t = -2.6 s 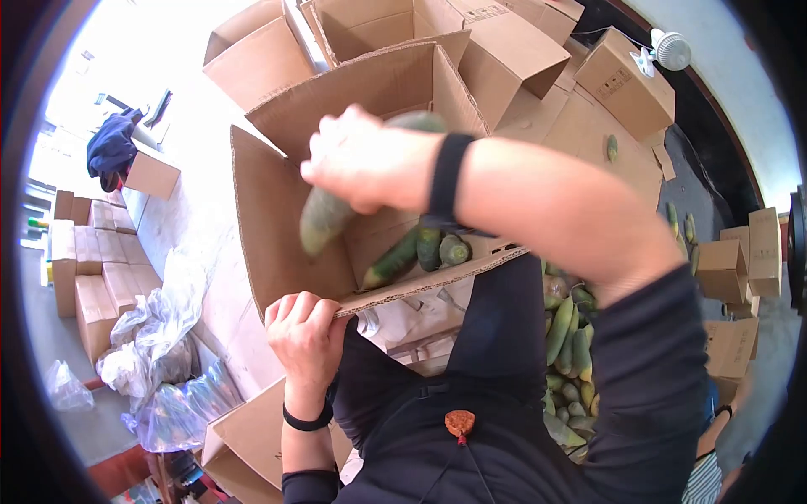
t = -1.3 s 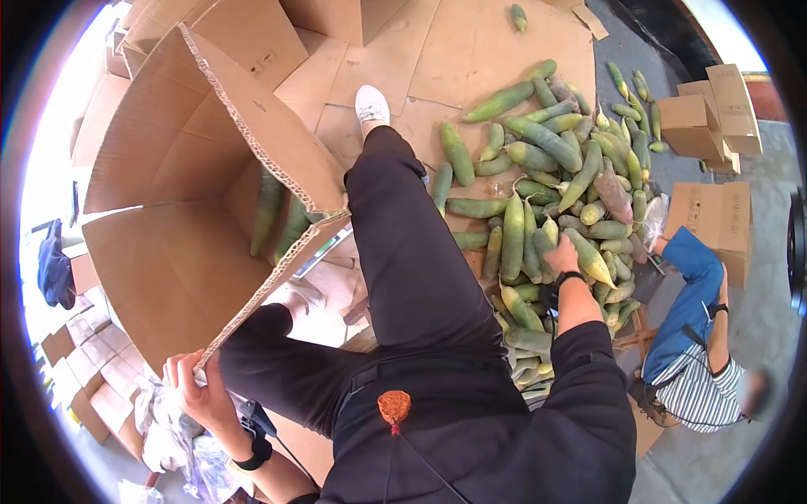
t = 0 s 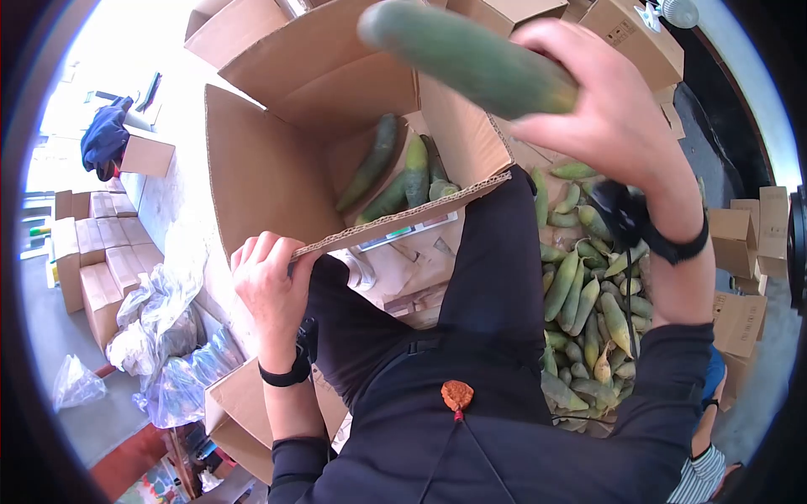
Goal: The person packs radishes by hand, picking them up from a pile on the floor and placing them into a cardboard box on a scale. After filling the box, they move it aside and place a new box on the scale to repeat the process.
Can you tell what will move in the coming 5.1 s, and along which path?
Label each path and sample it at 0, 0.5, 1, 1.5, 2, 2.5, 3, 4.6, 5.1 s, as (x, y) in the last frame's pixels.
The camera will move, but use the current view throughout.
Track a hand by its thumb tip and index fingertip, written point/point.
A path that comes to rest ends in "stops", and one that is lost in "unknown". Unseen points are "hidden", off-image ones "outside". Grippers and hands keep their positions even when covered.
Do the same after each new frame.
open cardboard box: (353, 145) (340, 142) (369, 141) (380, 135) (367, 124) (356, 123) (332, 128) (381, 134) (382, 130)
thick green radish: (469, 60) (362, 162) (392, 158) stops
green radish with pale tip: (561, 285) (561, 285) (561, 285) (561, 285) (561, 278) (571, 260) (591, 89) (364, 129) (364, 129)
right hand: (534, 116)/(526, 50) (368, 136)/(355, 133) (589, 139)/(585, 127) (552, 313)/(553, 315) (541, 295)/(552, 300) (579, 270)/(571, 276) (663, 143)/(630, 118) (578, 258)/(577, 262) (567, 313)/(564, 321)

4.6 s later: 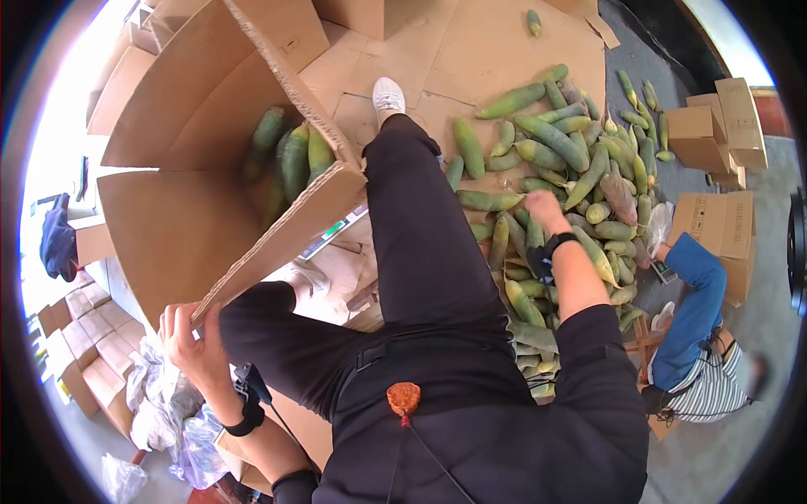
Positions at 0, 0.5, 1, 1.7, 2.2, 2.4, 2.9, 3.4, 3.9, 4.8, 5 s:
open cardboard box: (233, 164) (239, 156) (219, 162) (181, 185) (178, 197) (189, 188) (224, 172) (230, 155) (211, 175) (179, 211) (176, 209)
slender green radish: (535, 239) (534, 237) (534, 225) (412, 12) (268, 184) (250, 214) stops
gray-green radish with yellow end: hidden hidden hidden hidden hidden hidden hidden hidden (525, 231) (526, 25) outside
right hand: (527, 200)/(528, 204) (535, 259)/(534, 267) (546, 232)/(543, 239) outside (189, 178)/(193, 159) (161, 132)/(169, 115) (530, 163)/(529, 160) (518, 226)/(512, 215) (517, 233)/(517, 234) outside unknown

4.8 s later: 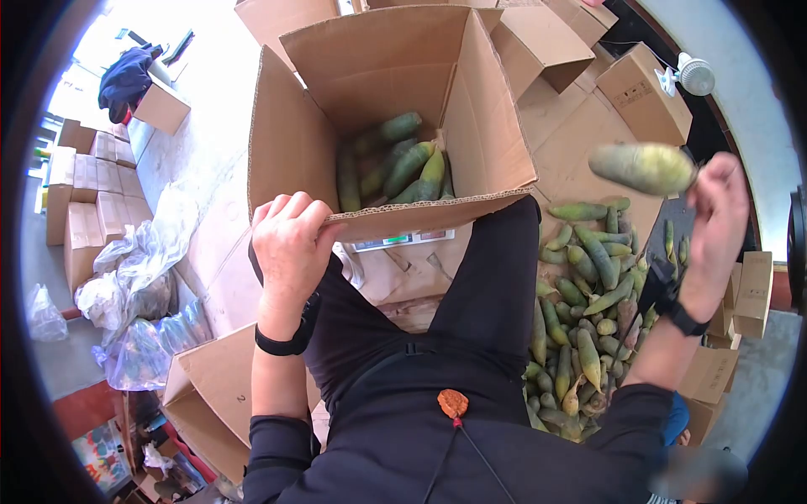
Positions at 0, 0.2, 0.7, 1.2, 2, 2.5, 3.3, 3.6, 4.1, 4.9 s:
gray-green radish with yellow end: (643, 169) (591, 85) (365, 162) stops
short radish with long root: hidden hidden hidden hidden hidden hidden (517, 356) (533, 331) (616, 212) (381, 170)
left hand: (336, 226)/(323, 222) (340, 225)/(323, 220) (337, 225)/(324, 220) (343, 224)/(330, 217) (344, 223)/(333, 216) (341, 224)/(330, 214) (337, 232)/(330, 196) (336, 233)/(326, 199) (340, 230)/(334, 207) (336, 230)/(329, 208)
right hand: (703, 177)/(704, 175) (680, 60)/(669, 49) (423, 102)/(405, 82) (591, 232)/(587, 222) (513, 362)/(520, 348) (509, 366)/(512, 357) (509, 358)/(507, 353) (527, 356)/(533, 344) (633, 230)/(659, 209) (539, 137)/(540, 115)

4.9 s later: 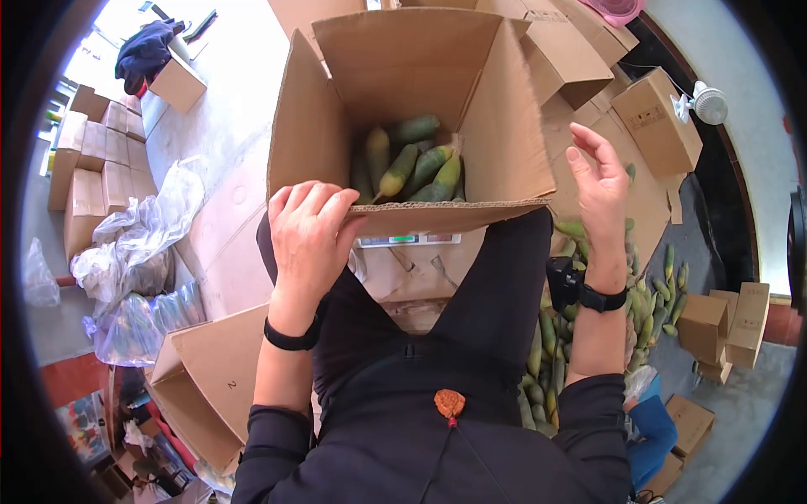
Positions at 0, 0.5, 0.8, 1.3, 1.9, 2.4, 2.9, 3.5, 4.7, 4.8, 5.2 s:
open cardboard box marked 2: (212, 384) (212, 384) (212, 384) (212, 384) (209, 368) (165, 218) (260, 31) (304, 18) (337, 29) stops
left hand: (357, 219)/(353, 196) (298, 257)/(289, 234) (278, 287)/(267, 271) (217, 372)/(180, 359) (210, 403)/(209, 402) (136, 258)/(139, 254) (245, 37)/(243, 41) outside/(311, 5) (274, 150)/(278, 138) (286, 155)/(283, 146) (291, 134)/(277, 142)
right hand: (564, 149)/(567, 128) (546, 166)/(547, 146) (537, 165)/(544, 141) (546, 165)/(545, 144) (547, 170)/(543, 148) (547, 170)/(543, 148) (549, 175)/(547, 158) (539, 171)/(545, 150) (535, 167)/(538, 144) (538, 157)/(537, 144) (515, 106)/(535, 126)

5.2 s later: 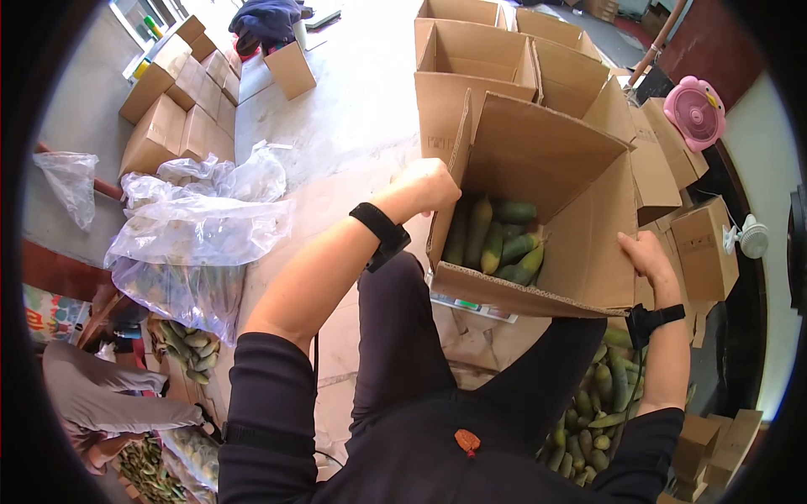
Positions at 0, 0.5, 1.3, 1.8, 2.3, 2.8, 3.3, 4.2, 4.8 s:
open cardboard box: (536, 212) (493, 184) (269, 247) (281, 325) (289, 356) stops
open cardboard box marked 2: (469, 76) (469, 76) (469, 76) (469, 76) (469, 76) (469, 76) (469, 76) (502, 83) (516, 124)
thick green radish: (518, 247) (518, 247) (321, 251) hidden hidden hidden hidden hidden hidden
green radish with pale tip: (513, 212) (513, 212) (306, 219) hidden hidden hidden hidden hidden hidden
gray-green radish with yellow end: (478, 231) (478, 231) (279, 253) hidden hidden hidden hidden hidden hidden
short radish with long root: (492, 247) (492, 247) (297, 265) hidden hidden hidden hidden hidden hidden
left hand: (455, 196)/(433, 195) (400, 145)/(385, 148) (194, 293)/(191, 293) unknown
right hand: (620, 237)/(628, 255) (601, 187)/(605, 201) (337, 249)/(349, 249) unknown

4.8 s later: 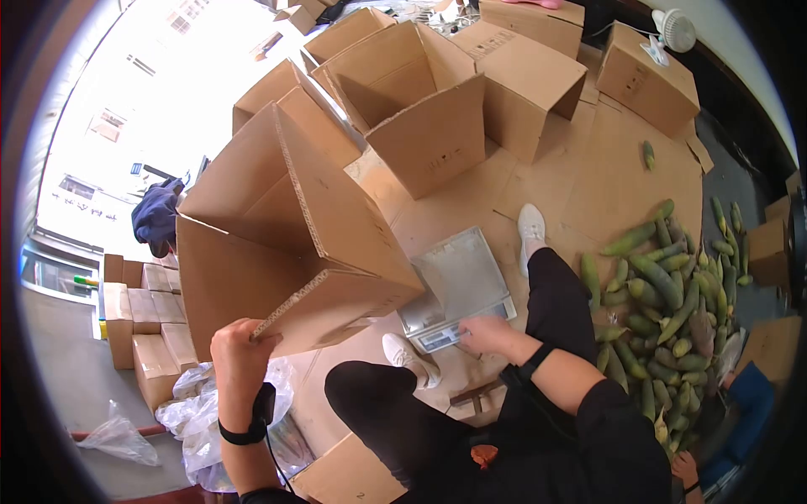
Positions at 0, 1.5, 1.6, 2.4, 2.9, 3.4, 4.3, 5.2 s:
open cardboard box marked 2: (290, 239) (435, 280) (435, 280) (435, 280) (423, 270) (418, 268) (420, 272) (425, 266)
tapered green radish: hidden (653, 405) (653, 405) (653, 405) (620, 374) (676, 305) (531, 343) hidden
left hand: (275, 339)/(267, 330) (414, 410)/(402, 388) (415, 408)/(402, 387) (417, 398)/(405, 388) (413, 401)/(403, 392) (400, 398)/(388, 404) (405, 399)/(394, 401) (395, 396)/(390, 397)
right hand: (462, 339)/(462, 332) (627, 400)/(627, 399) (610, 423)/(611, 421) (596, 426)/(597, 416) (612, 420)/(619, 403) (702, 339)/(726, 308) (508, 317)/(497, 307) (611, 361)/(615, 344)

